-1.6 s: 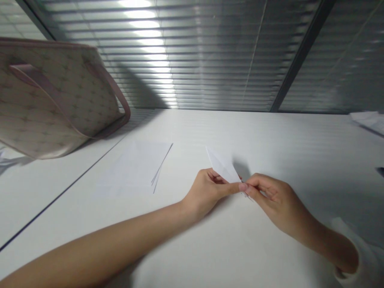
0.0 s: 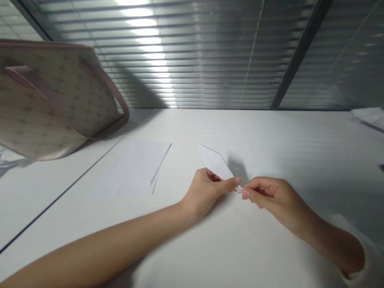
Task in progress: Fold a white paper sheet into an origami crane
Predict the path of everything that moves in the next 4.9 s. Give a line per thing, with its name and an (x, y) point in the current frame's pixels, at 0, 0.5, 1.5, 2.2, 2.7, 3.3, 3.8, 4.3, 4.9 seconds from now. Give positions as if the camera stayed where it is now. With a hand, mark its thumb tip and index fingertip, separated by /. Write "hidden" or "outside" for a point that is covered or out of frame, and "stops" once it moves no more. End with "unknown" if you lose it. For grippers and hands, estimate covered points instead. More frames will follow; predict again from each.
folded white origami paper: (218, 164) (215, 164) (211, 167) (211, 167) (214, 167) (213, 166) (214, 166) (212, 165) (216, 167)
left hand: (248, 183)/(236, 193) (245, 189)/(228, 197) (243, 183)/(237, 187) (245, 182)/(237, 186) (244, 182)/(232, 193) (244, 183)/(235, 192) (244, 184)/(237, 195) (242, 187)/(224, 196) (246, 187)/(218, 195)
right hand: (243, 191)/(243, 199) (245, 190)/(243, 198) (246, 186)/(244, 192) (243, 185)/(245, 191) (243, 183)/(243, 193) (243, 185)/(246, 196) (243, 185)/(240, 201) (249, 189)/(247, 195) (251, 195)/(248, 202)

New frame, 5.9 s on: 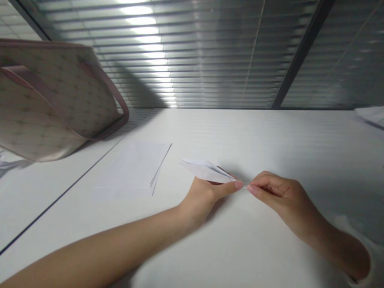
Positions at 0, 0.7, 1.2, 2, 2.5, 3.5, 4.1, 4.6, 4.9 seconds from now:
folded white origami paper: (211, 172) (212, 167) (213, 170) (211, 166) (213, 168) (220, 225) (231, 219) (229, 219) (227, 220)
left hand: (246, 185)/(238, 187) (246, 180)/(241, 186) (250, 181)/(241, 188) (249, 180)/(239, 194) (249, 183)/(236, 192) (260, 216)/(260, 222) (257, 202)/(258, 209) (259, 203)/(256, 209) (256, 193)/(255, 202)
right hand: (248, 187)/(250, 195) (249, 183)/(247, 197) (247, 186)/(243, 198) (254, 181)/(240, 198) (249, 187)/(242, 204) (255, 197)/(263, 208) (251, 189)/(250, 193) (252, 189)/(254, 195) (251, 189)/(253, 197)

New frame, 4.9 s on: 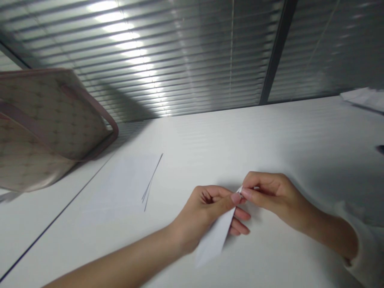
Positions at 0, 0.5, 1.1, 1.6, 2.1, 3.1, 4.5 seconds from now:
folded white origami paper: (218, 230) (220, 232) (218, 237) (218, 241) (216, 241) (229, 203) (240, 218)
left hand: (244, 197)/(246, 206) (244, 197)/(247, 209) (245, 200)/(248, 209) (243, 198)/(248, 210) (246, 199)/(245, 213) (233, 186)/(248, 202) (226, 209)/(236, 205)
right hand: (241, 193)/(245, 201) (239, 192)/(237, 196) (234, 191)/(238, 201) (232, 190)/(237, 201) (231, 194)/(235, 203) (229, 186)/(235, 195) (247, 209)/(238, 211)

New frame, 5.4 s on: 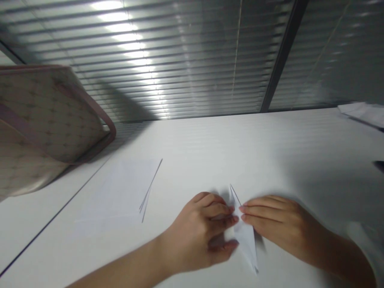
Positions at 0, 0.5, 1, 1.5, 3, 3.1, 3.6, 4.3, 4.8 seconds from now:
left hand: (238, 246)/(245, 224) (236, 231)/(244, 225) (233, 216)/(237, 223) (235, 209)/(232, 220) (237, 223)/(241, 212) (238, 226)/(242, 211) (237, 237)/(242, 204) (222, 247)/(248, 218) (225, 239)/(251, 218)
right hand: (257, 226)/(243, 224) (255, 218)/(245, 226) (246, 212)/(250, 218) (246, 207)/(249, 216) (241, 205)/(247, 216) (241, 204)/(247, 215) (244, 204)/(250, 208) (244, 206)/(249, 206) (249, 204)/(249, 206)

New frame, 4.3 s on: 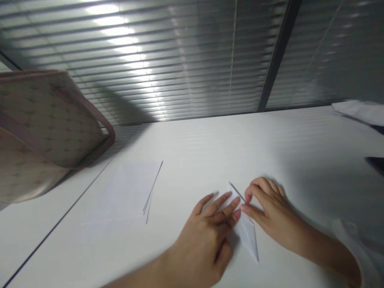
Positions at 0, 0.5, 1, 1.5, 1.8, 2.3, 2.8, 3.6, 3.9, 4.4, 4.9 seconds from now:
folded white origami paper: (245, 223) (245, 220) (246, 212) (236, 219) (241, 221) (243, 220) (240, 199) (239, 194) (238, 195) (239, 194) (236, 195)
left hand: (224, 243)/(248, 215) (227, 235)/(251, 214) (236, 222)/(248, 210) (234, 210)/(222, 195) (231, 213)/(238, 209) (235, 227)/(243, 219) (241, 213)/(241, 216) (229, 205)/(235, 204) (234, 205)/(241, 198) (233, 205)/(241, 200) (234, 206)/(239, 197)
right hand: (245, 203)/(248, 203) (249, 202)/(249, 203) (249, 200)/(243, 199) (254, 218)/(234, 217) (253, 227)/(242, 228) (253, 222)/(244, 225) (248, 205)/(252, 212) (244, 200)/(245, 207) (244, 199)/(240, 202) (243, 198)/(243, 202) (243, 199)/(245, 197)

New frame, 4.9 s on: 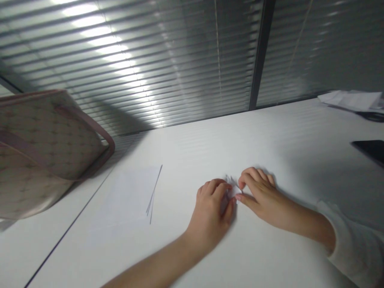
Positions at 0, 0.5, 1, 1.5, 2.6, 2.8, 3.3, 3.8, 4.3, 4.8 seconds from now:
folded white origami paper: (233, 190) (232, 188) (233, 189) (233, 188) (231, 188) (231, 188) (236, 189) (235, 192) (237, 197) (246, 203)
left hand: (231, 200)/(235, 191) (235, 202)/(237, 198) (236, 203)/(240, 194) (235, 203)/(238, 199) (235, 235)/(242, 204) (234, 234)/(243, 206) (233, 216)/(242, 202) (231, 207)/(229, 196) (235, 210)/(234, 196) (249, 214)/(238, 199)
right hand: (240, 192)/(242, 191) (240, 193)/(241, 193) (240, 191)/(242, 195) (240, 192)/(244, 196) (239, 189)/(244, 189) (238, 189)/(243, 189) (242, 190)/(240, 184) (243, 197)/(234, 197) (243, 200)/(239, 203) (246, 206)/(238, 203)

